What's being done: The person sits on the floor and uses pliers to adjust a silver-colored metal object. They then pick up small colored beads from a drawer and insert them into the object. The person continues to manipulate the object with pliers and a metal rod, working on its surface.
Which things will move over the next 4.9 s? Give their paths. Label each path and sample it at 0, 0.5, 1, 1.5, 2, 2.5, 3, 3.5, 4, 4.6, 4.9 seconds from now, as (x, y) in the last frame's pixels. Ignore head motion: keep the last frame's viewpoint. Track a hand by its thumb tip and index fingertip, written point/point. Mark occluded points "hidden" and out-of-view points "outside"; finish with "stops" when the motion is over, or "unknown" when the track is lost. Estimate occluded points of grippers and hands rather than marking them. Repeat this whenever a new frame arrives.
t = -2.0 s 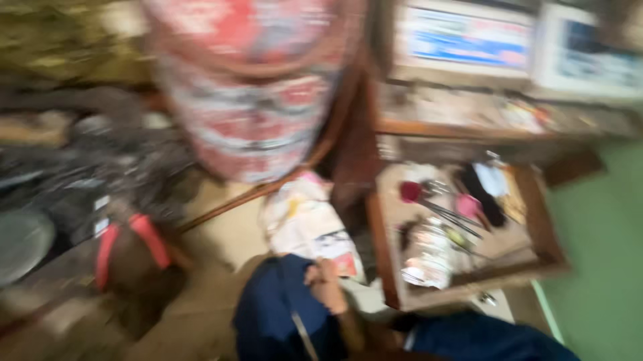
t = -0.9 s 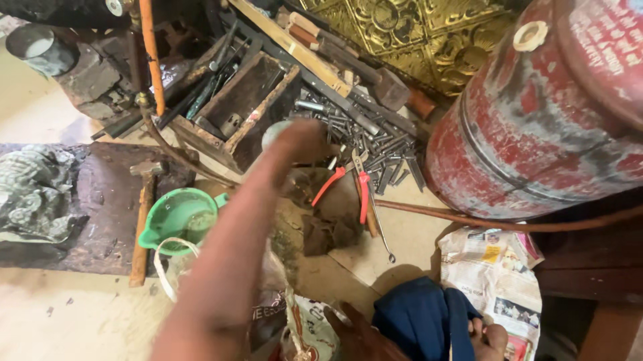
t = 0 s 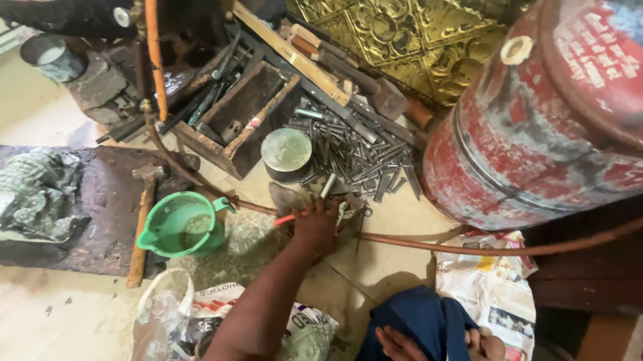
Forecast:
red-handled pliers: (316, 216) (319, 217) (331, 234) (318, 247) (334, 257) stops
brown rag: (301, 213) (305, 230) (308, 259) (289, 276) (341, 257) stops
long thin metal rod: (360, 229) (367, 233) (374, 237) (356, 274) stops
left hand: (336, 236)/(336, 197) (355, 258)/(362, 212) (356, 269)/(363, 228) (343, 267)/(348, 241) (334, 169)/(336, 164) (368, 185)/(379, 166) (363, 220)/(371, 209) (391, 188)/(383, 170) (385, 186)/(378, 165) (343, 148)/(348, 137) (349, 170)/(355, 157)
right hand: (390, 332)/(375, 307) (386, 342)/(367, 321) outside/(372, 327) outside/(375, 337) outside/(378, 345) (437, 331)/(432, 316) (389, 357)/(382, 346) outside/(383, 349) (466, 325)/(469, 313) (475, 334)/(480, 327) (473, 332)/(478, 325)

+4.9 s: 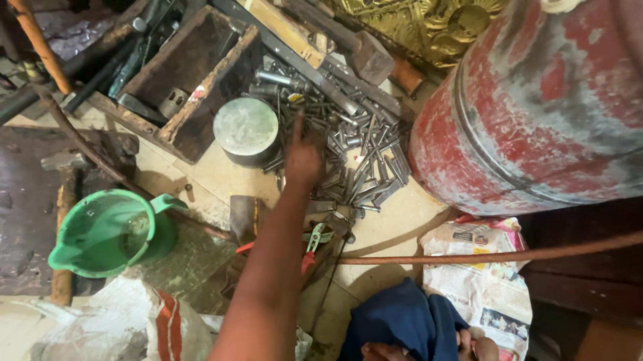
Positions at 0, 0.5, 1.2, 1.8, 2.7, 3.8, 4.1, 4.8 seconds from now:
left hand: (325, 145)/(332, 129) (330, 141)/(332, 113) (287, 74)/(288, 73) outside outside outside outside outside
right hand: (456, 313)/(460, 304) (452, 313)/(458, 305) (446, 317)/(453, 310) outside outside outside outside outside

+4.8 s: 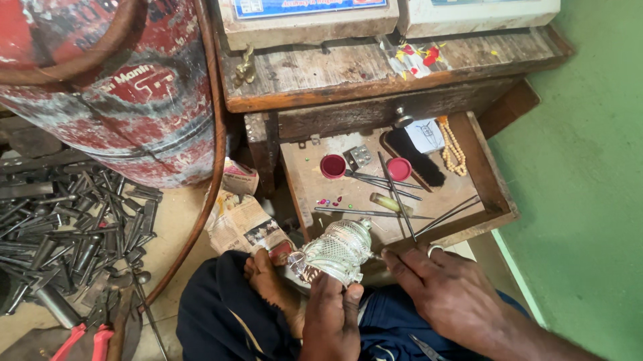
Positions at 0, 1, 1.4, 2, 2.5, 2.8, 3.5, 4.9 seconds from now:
silver ornamental object: (335, 253) (326, 231) (348, 201) (353, 216) (355, 226) (349, 230) stops
wooden brush with black bristles: (413, 158) (413, 158) (413, 158) (413, 158) (413, 158) (413, 158) (410, 156) (471, 193)
small metal punch rod: (380, 257) (407, 226) (367, 238) hidden hidden hidden hidden hidden
left hand: (357, 286)/(350, 264) (323, 260)/(324, 246) (333, 216)/(345, 200) (357, 220)/(358, 215) (341, 248)/(344, 234) (359, 179)/(386, 173) (313, 159)/(350, 158) (320, 191)/(327, 164)
right hand: (417, 291)/(389, 254) (413, 239)/(408, 229) (377, 241)/(367, 234) (451, 253)/(450, 239) (419, 224)/(411, 206) (414, 206)/(405, 176) (413, 189)/(431, 156) (422, 186)/(417, 177)

